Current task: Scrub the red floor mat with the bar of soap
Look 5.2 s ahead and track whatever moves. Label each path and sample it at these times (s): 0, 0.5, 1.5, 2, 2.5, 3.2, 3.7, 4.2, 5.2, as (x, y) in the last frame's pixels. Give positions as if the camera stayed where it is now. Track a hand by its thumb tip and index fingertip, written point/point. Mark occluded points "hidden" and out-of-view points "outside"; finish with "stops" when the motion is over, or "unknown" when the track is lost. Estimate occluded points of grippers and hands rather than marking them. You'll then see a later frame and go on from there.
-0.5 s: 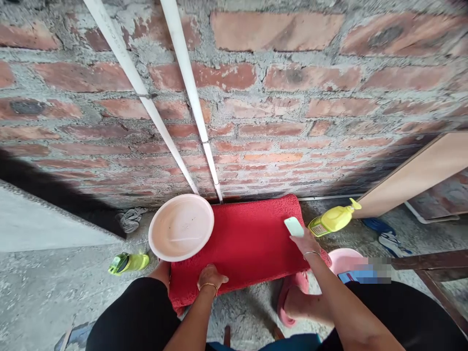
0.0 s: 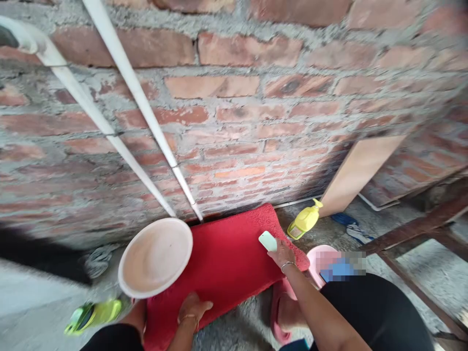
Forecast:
pale green bar-shaped scrubber: (268, 242) (264, 262) (232, 283) (222, 256) (202, 244) (258, 224) (233, 225) (278, 220) (226, 277)
right hand: (271, 251)/(276, 240) (270, 276)/(267, 257) (241, 300)/(232, 272) (217, 267)/(223, 246) (200, 256)/(202, 239) (254, 230)/(260, 222) (233, 235)/(234, 222) (272, 224)/(280, 218) (230, 292)/(230, 271)

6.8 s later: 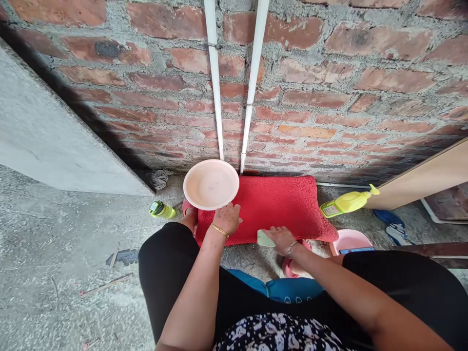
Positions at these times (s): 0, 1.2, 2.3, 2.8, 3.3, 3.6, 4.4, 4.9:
pale green bar-shaped scrubber: (266, 238) (293, 242) (242, 219) (297, 211) (258, 200) (293, 206) (297, 209) (305, 212)
left hand: (240, 221)/(238, 213) (246, 222)/(244, 213) (237, 206)/(237, 202) (245, 224)/(242, 204) (240, 228)/(237, 203) (243, 230)/(239, 203) (246, 232)/(240, 203) (243, 227)/(242, 210)
right hand: (277, 246)/(262, 231) (300, 247)/(290, 236) (245, 227)/(244, 210) (293, 217)/(299, 208) (261, 209)/(260, 194) (297, 214)/(295, 202) (307, 215)/(293, 201) (314, 220)/(299, 211)

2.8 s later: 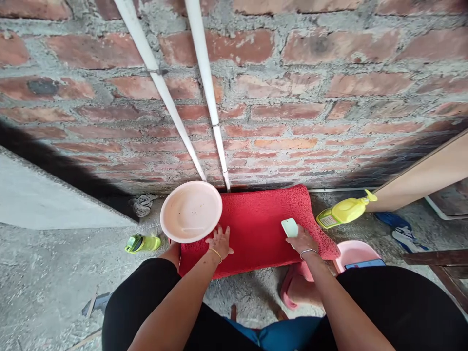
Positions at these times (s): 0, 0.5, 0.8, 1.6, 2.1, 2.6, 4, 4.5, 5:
pale green bar-shaped scrubber: (290, 229) (246, 221) (286, 224) (288, 231) (298, 233) (303, 233) (273, 234) (249, 238) (215, 251)
left hand: (233, 253)/(230, 228) (231, 255)/(226, 225) (234, 257)/(228, 225) (237, 259)/(228, 225) (232, 255)/(230, 235) (258, 324)/(261, 317) unknown
right hand: (286, 237)/(293, 225) (250, 232)/(248, 214) (290, 234)/(288, 219) (299, 240)/(284, 222) (308, 243)/(292, 231) (313, 243)/(296, 225) (276, 242)/(269, 227) (250, 247)/(250, 232) (221, 260)/(219, 244)

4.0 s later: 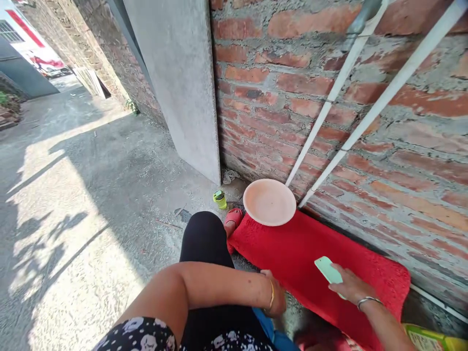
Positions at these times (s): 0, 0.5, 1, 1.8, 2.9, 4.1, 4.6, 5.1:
pale green bar-shaped scrubber: (330, 273) (300, 257) (267, 240) (280, 237) (325, 278) (346, 302) (289, 277) hidden
right hand: (331, 282)/(328, 264) (298, 263)/(303, 252) (269, 250)/(272, 238) (280, 246)/(283, 235) (320, 289)/(332, 284) (333, 305)/(344, 298) (291, 288)/(292, 271) unknown

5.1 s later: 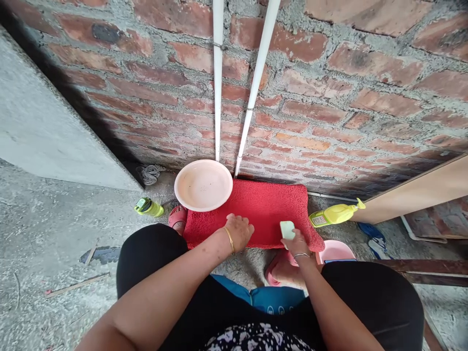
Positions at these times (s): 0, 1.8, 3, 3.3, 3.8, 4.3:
pale green bar-shaped scrubber: hidden (245, 208) (238, 198) (252, 196) (290, 204) (246, 183)

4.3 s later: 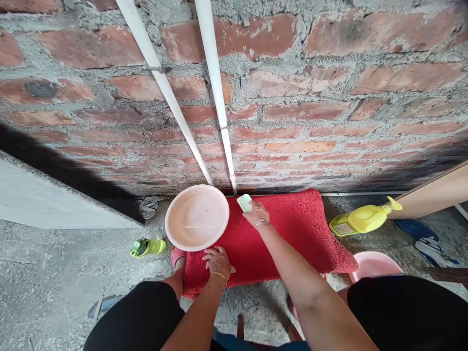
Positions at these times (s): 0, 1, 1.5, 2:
pale green bar-shaped scrubber: (246, 204) (274, 207) (317, 214) (312, 231)
right hand: (245, 214)/(249, 204) (276, 217)/(277, 206) (312, 222)/(321, 217) (309, 241)/(314, 231)

